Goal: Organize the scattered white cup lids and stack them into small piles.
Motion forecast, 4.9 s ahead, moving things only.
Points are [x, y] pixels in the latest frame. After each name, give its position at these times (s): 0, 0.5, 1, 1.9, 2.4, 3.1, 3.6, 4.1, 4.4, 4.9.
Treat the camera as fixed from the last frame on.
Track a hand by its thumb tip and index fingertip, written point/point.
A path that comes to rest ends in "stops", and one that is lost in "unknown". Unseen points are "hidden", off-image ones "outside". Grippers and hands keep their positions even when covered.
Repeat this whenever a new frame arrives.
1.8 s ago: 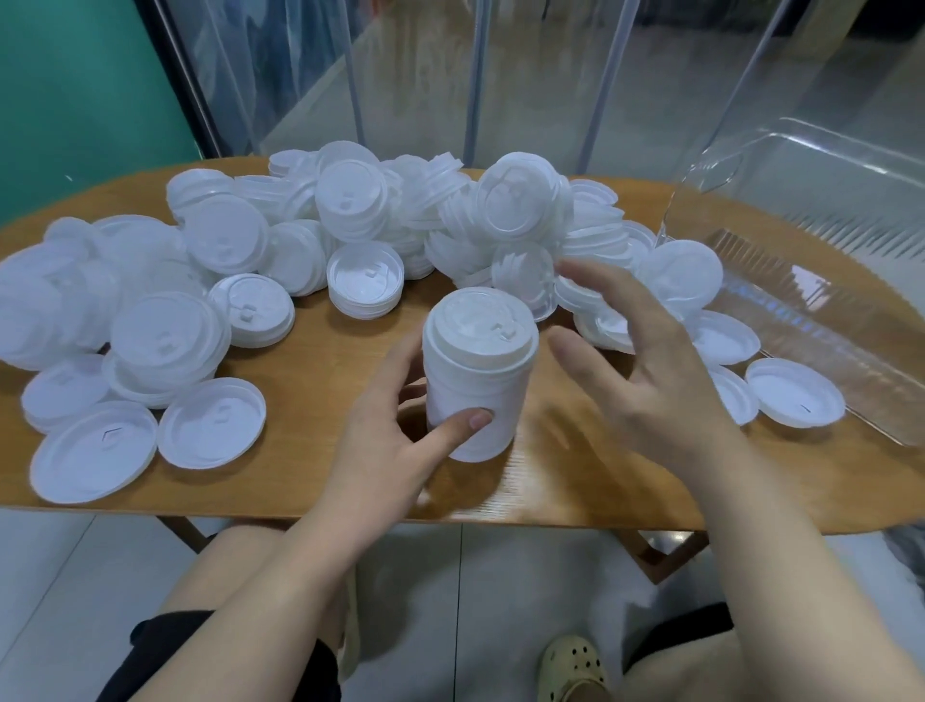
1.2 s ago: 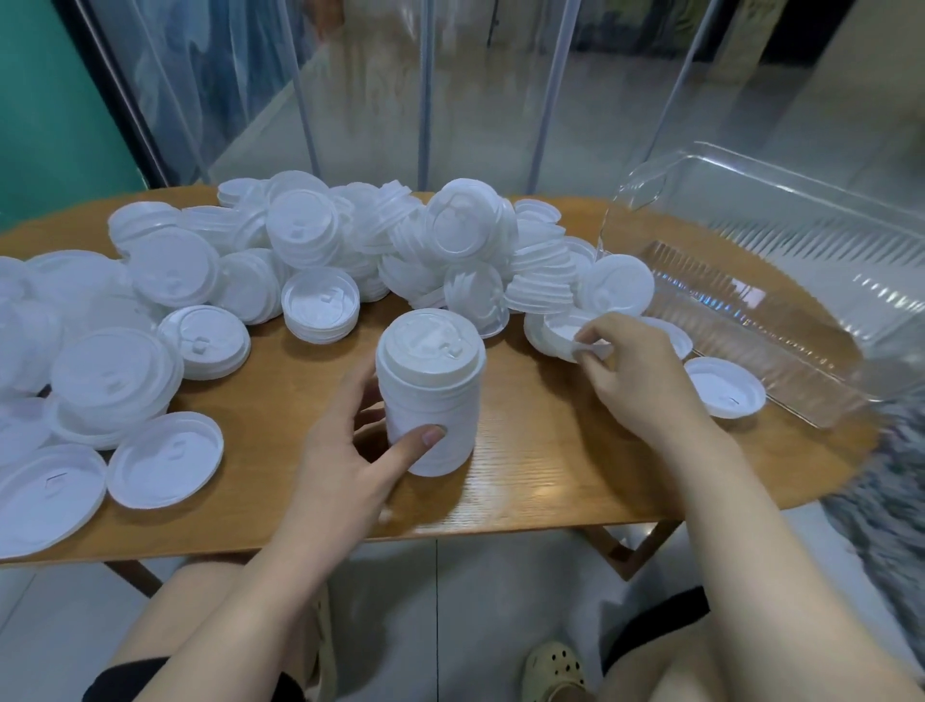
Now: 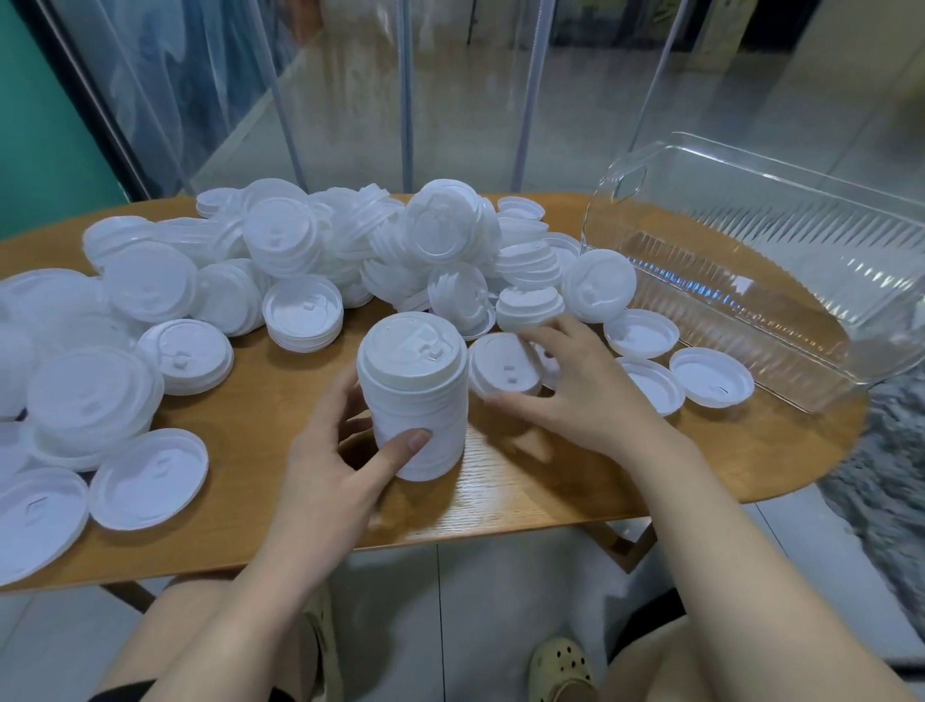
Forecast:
white cup lid: [504, 365] [435, 328] [422, 345] [418, 343] [418, 343] [418, 343] hidden hidden hidden hidden
white cup lid: hidden hidden [564, 356] [560, 348] [513, 380] [512, 331] [430, 335] [425, 340] stops
white cup lid: [650, 386] [650, 386] [650, 386] [650, 386] [650, 386] [650, 386] [650, 386] [650, 386] [650, 386] [629, 383]
left hand: [427, 439]/[382, 348] [429, 432]/[385, 353] [435, 433]/[391, 350] [433, 440]/[387, 353] [434, 442]/[389, 352] [439, 436]/[391, 354] [433, 434]/[395, 355] [432, 433]/[400, 355] [434, 434]/[398, 353] [440, 443]/[402, 362]
right hand: [488, 396]/[509, 337] [429, 371]/[444, 296] [409, 387]/[423, 307] [552, 358]/[549, 364] [540, 346]/[530, 349] [500, 355]/[520, 328] [428, 372]/[440, 296] [416, 372]/[429, 300] [454, 369]/[476, 283] [617, 404]/[615, 397]

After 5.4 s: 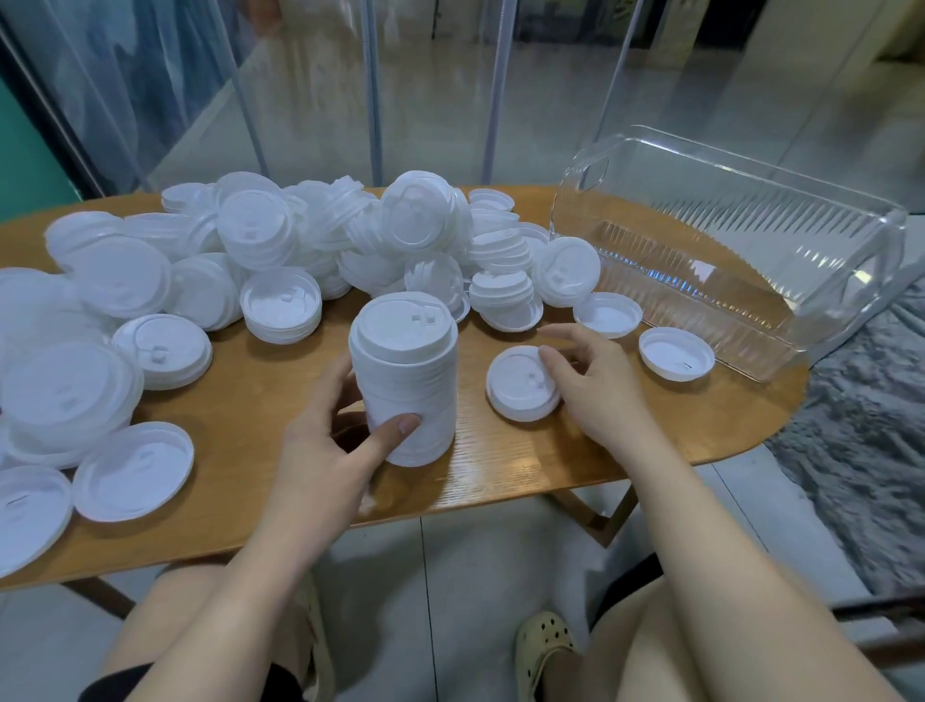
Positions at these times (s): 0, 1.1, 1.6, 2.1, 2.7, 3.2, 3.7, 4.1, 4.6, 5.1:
tall stack of white cup lids: [406, 384] [409, 380] [420, 381] [469, 377] [481, 378] [477, 377] [474, 372] stops
white cup lid: [523, 382] [403, 317] [422, 323] [479, 314] [479, 314] [479, 314] hidden hidden hidden hidden
white cup lid: [676, 353] [676, 353] [676, 353] [677, 352] [624, 386] [609, 363] [490, 294] [483, 310] stops
left hand: [421, 422]/[379, 343] [417, 416]/[383, 340] [427, 417]/[393, 342] [483, 412]/[446, 344] [494, 415]/[456, 337] stops
right hand: [542, 345]/[536, 328] [387, 361]/[417, 278] [401, 364]/[440, 283] [654, 381]/[664, 371] [659, 365]/[646, 366] [597, 383]/[622, 355] [481, 333]/[508, 273] [473, 347]/[499, 282] [498, 332]/[524, 272] [605, 349]/[604, 344]

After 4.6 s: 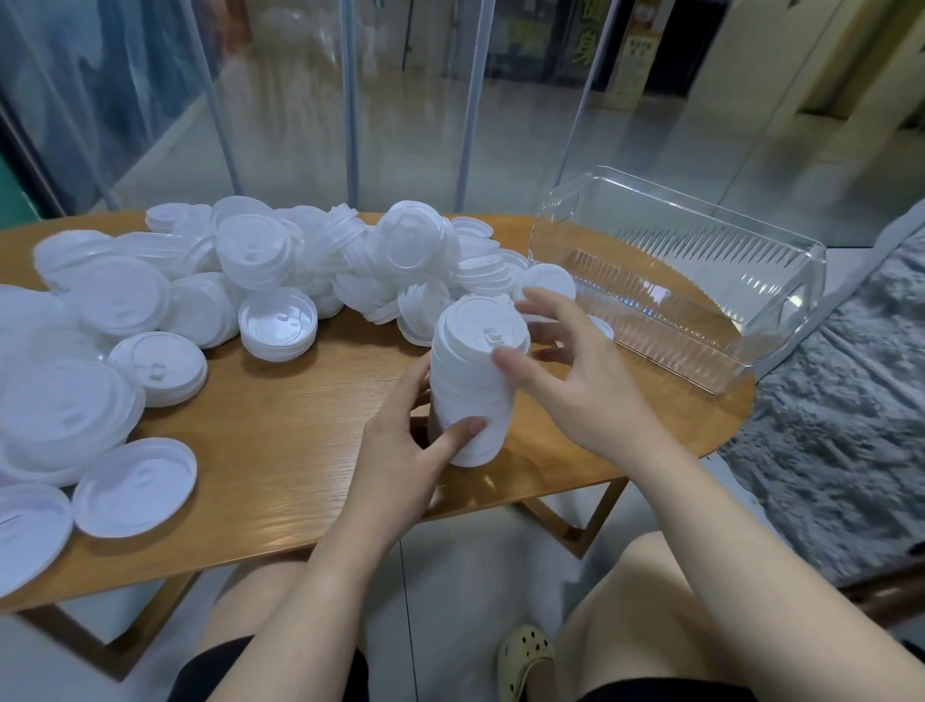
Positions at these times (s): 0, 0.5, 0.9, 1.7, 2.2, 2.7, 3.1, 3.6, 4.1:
white cup lid: [597, 329] [583, 340] [578, 363] [569, 357] [490, 314] [489, 324] stops
white cup lid: [546, 290] [546, 290] [546, 290] [546, 290] [562, 316] [572, 334] [578, 344] [578, 349] [581, 359]
white cup lid: hidden hidden hidden hidden hidden hidden hidden [582, 353] [563, 390]
right hand: [498, 348]/[516, 295] [581, 365]/[580, 361] [614, 351]/[599, 329] [552, 372]/[575, 335] [473, 345]/[498, 277] [480, 361]/[501, 292] [579, 370]/[583, 357] [568, 361]/[589, 370] [586, 353]/[589, 322]

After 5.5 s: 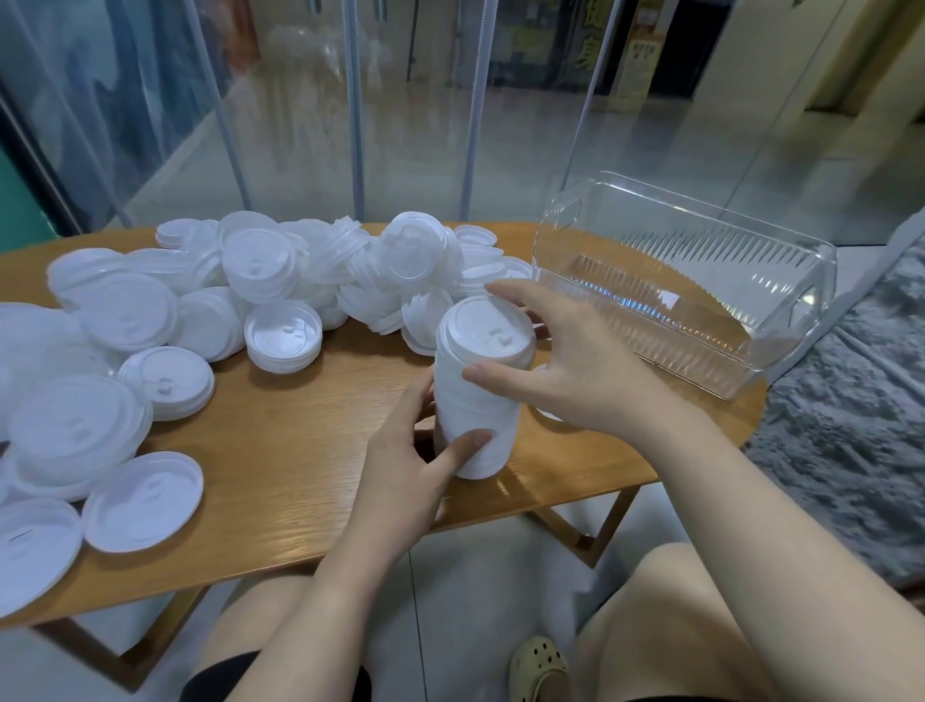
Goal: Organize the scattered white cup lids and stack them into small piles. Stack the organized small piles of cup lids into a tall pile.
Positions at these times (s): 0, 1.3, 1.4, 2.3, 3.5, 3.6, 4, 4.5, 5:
tall stack of white cup lids: [480, 391] [481, 389] [480, 390] [481, 390] [606, 367] [628, 363] [663, 361] stops
white cup lid: [551, 411] [573, 396] [580, 373] [488, 325] [629, 306] [655, 302] [697, 301] stops
small stack of white cup lids: hidden hidden hidden hidden [500, 312] [500, 312] [500, 312] [497, 311] [496, 373]
left hand: [491, 433]/[460, 361] [493, 433]/[459, 362] [493, 433]/[460, 362] [485, 432]/[455, 362] [559, 414]/[572, 360] [583, 408]/[595, 354] [600, 397]/[604, 349] [502, 336]/[513, 344] [471, 386]/[466, 395]
right hand: [465, 373]/[481, 286] [550, 417]/[571, 379] [557, 390]/[579, 357] [472, 358]/[488, 326] [599, 426]/[616, 375] [621, 419]/[638, 368] [666, 423]/[688, 379] [666, 461]/[665, 450] [516, 422]/[534, 370]

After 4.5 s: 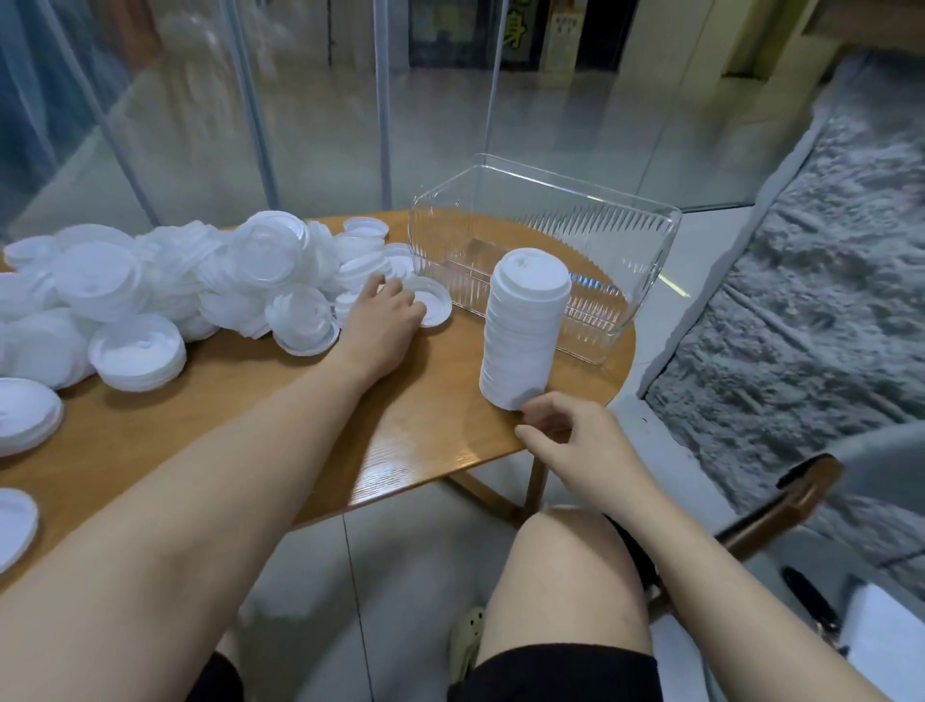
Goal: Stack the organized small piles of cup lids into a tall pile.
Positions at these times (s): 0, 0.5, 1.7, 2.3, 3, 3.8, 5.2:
small stack of white cup lids: [361, 304] [320, 369] [249, 411] [244, 411] [226, 439] [219, 436] [228, 435]
few nested white cup lids: hidden [344, 318] [348, 327] [336, 321] [260, 391] [250, 423] hidden
few nested white cup lids: hidden [351, 344] [351, 344] [351, 344] [351, 344] [334, 353] [258, 421]
left hand: [382, 328]/[392, 335] [320, 382]/[314, 392] [289, 441]/[263, 387] [280, 444]/[256, 391] [269, 457]/[249, 402] [267, 460]/[246, 391] [263, 468]/[235, 393]
right hand: [520, 430]/[519, 420] [359, 413]/[386, 359] [350, 359]/[375, 329] [317, 346]/[352, 300] [248, 415]/[273, 367] [294, 374]/[307, 346] [257, 455]/[255, 392]

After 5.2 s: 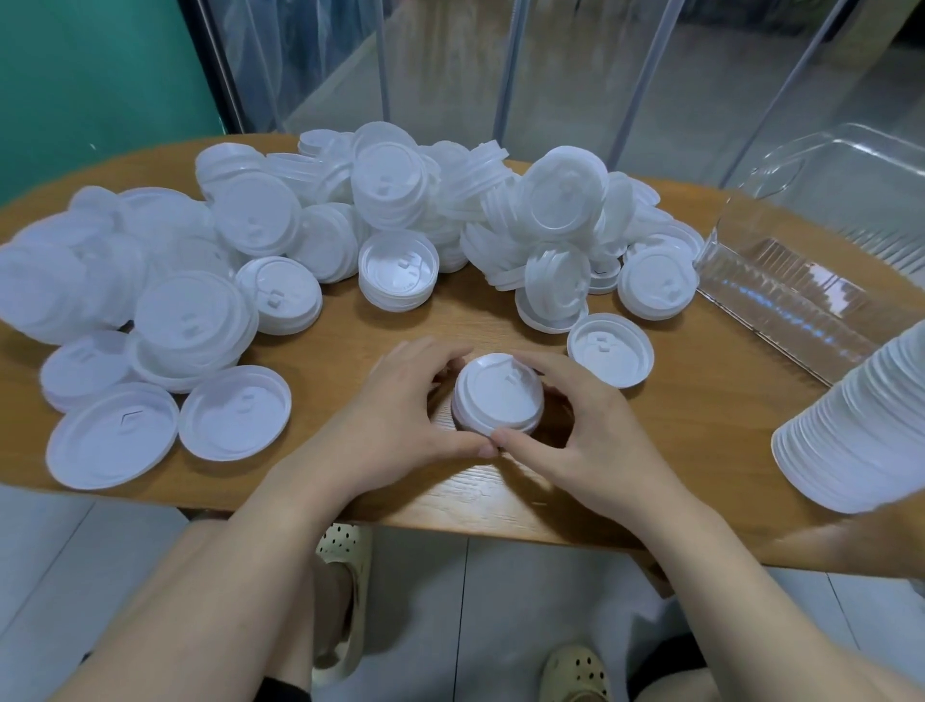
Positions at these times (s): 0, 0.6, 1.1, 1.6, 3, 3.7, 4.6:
white cup lid: [610, 350] [610, 350] [611, 350] [610, 333] [514, 386] [506, 389] [506, 389]
left hand: [500, 452]/[482, 349] [507, 441]/[490, 356] [514, 437]/[498, 361] [519, 444]/[504, 359] [506, 450]/[506, 369] [515, 447]/[511, 355] [503, 451]/[504, 357]
right hand: [495, 433]/[509, 358] [499, 410]/[510, 348] [586, 377]/[613, 320] [608, 345]/[614, 317] [508, 416]/[525, 353] [526, 352]/[544, 313] [547, 333]/[571, 275]

